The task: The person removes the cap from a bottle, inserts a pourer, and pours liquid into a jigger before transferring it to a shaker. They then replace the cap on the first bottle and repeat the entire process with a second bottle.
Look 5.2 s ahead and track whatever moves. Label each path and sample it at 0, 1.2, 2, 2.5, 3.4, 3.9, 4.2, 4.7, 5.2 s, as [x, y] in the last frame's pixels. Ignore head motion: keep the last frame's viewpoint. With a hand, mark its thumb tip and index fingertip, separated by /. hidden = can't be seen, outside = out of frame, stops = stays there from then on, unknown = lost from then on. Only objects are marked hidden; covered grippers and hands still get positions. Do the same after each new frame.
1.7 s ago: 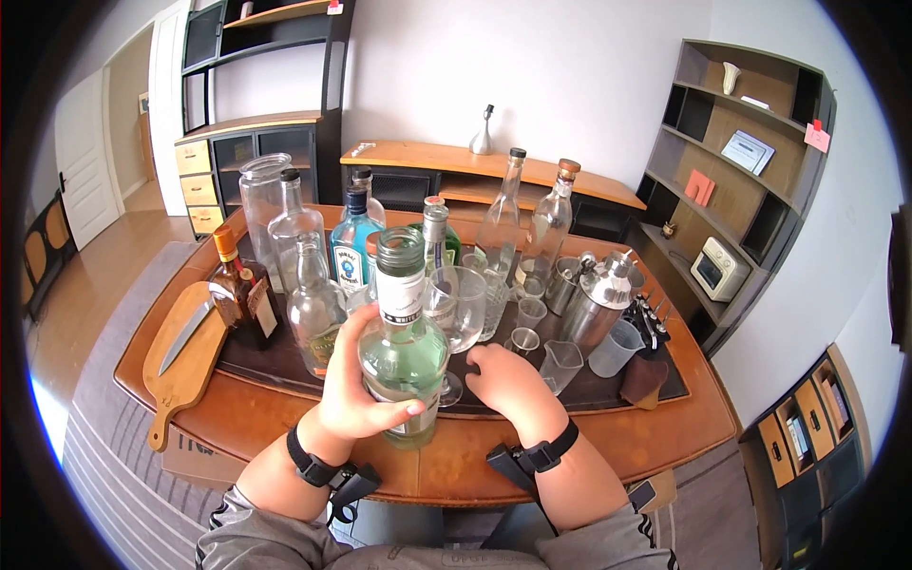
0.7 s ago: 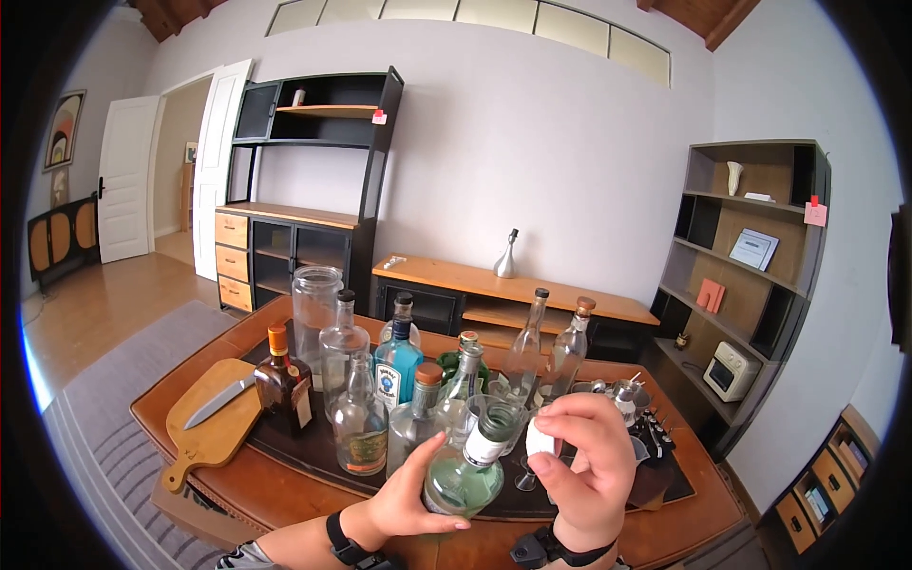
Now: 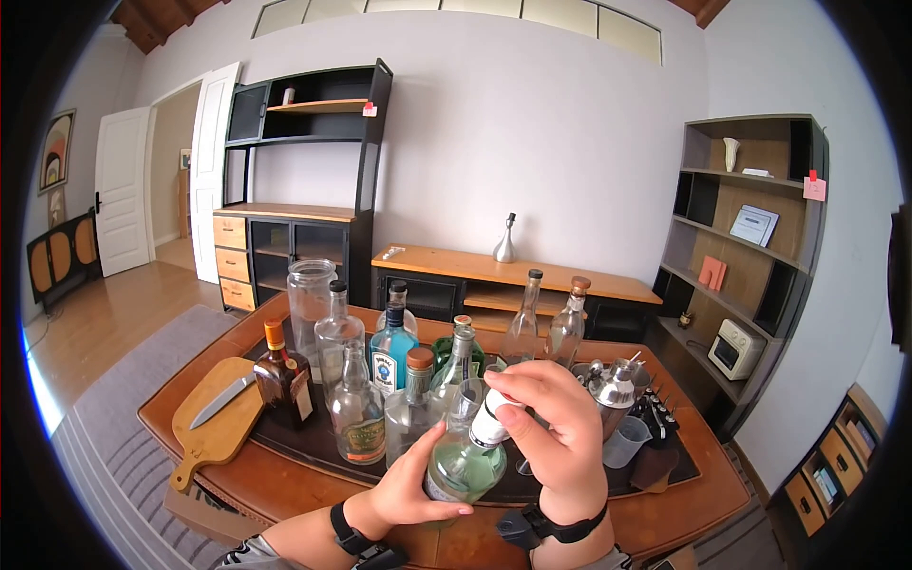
pale green rum bottle: [469, 459] [473, 483] stops
white screw cap with red top: [502, 400] [522, 451] [521, 448] [526, 450] [521, 442] [524, 438] [512, 434] [518, 439] [527, 440]
left hand: [469, 516]/[440, 423] [471, 535]/[451, 447] [472, 534]/[452, 447] unknown
right hand: [493, 412]/[493, 378] [485, 465]/[493, 426] [523, 465]/[510, 430] [481, 456]/[501, 421] [529, 464]/[514, 444] [487, 451]/[504, 416] [520, 460]/[511, 418] [499, 454]/[509, 419] [515, 480]/[522, 430]

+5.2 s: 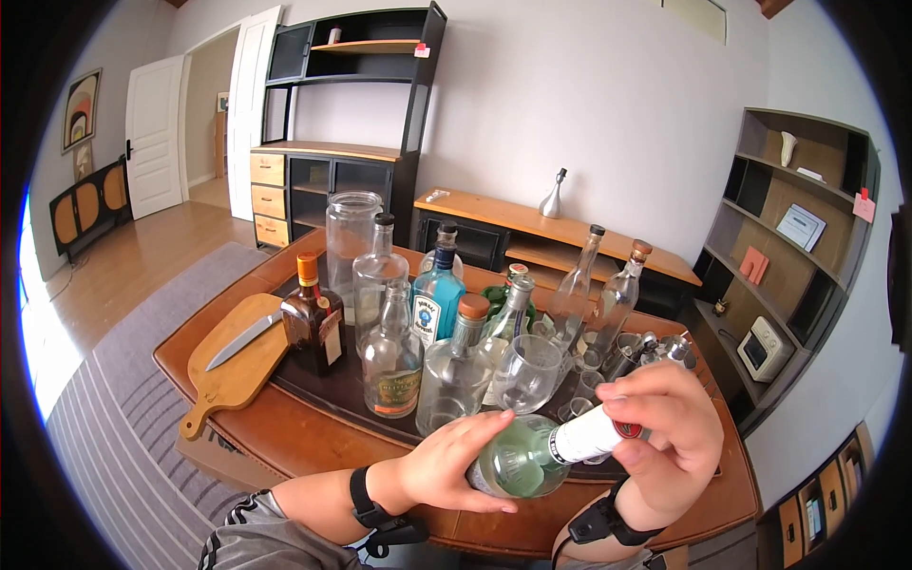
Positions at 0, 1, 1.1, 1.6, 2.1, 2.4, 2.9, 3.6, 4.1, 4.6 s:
pale green rum bottle: [522, 456] [512, 449] [511, 442] [507, 433] [444, 407] [302, 334] [319, 319] [338, 312] stops
white screw cap with red top: [616, 423] [581, 415] [570, 396] [579, 366] [462, 288] [218, 200] [301, 209] [332, 220] stops
left hand: [506, 511]/[508, 411] [504, 506]/[501, 401] [503, 500]/[496, 393] [502, 491]/[489, 383] [464, 470]/[403, 347] [319, 348]/[239, 282] [345, 321]/[283, 275] [361, 325]/[304, 280] [361, 327]/[307, 277] [352, 330]/[295, 287]
right hand: [599, 473]/[607, 410] [573, 427]/[569, 389] [566, 400]/[564, 362] [551, 390]/[544, 342] [579, 401]/[594, 324] [671, 393]/[667, 329] [668, 397]/[662, 333] [692, 402]/[687, 338] [693, 466]/[687, 433] [788, 554]/[788, 542]

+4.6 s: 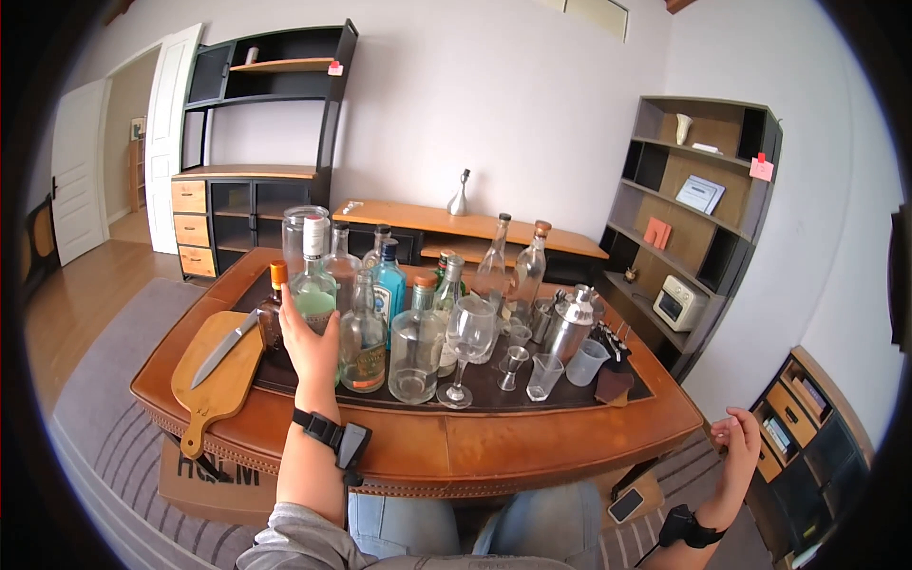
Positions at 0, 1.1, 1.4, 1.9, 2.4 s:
clear stemmed wine glass: [469, 339] [469, 339] [469, 339] [470, 334] [486, 325]
left hand: [331, 316]/[282, 285] [427, 327]/[414, 295] [432, 329]/[418, 296] [433, 331]/[408, 292] [439, 335]/[407, 290]
right hand: [734, 419]/[729, 412] [615, 268]/[610, 264] [539, 292]/[539, 278] [473, 334]/[496, 321] [485, 327]/[507, 318]

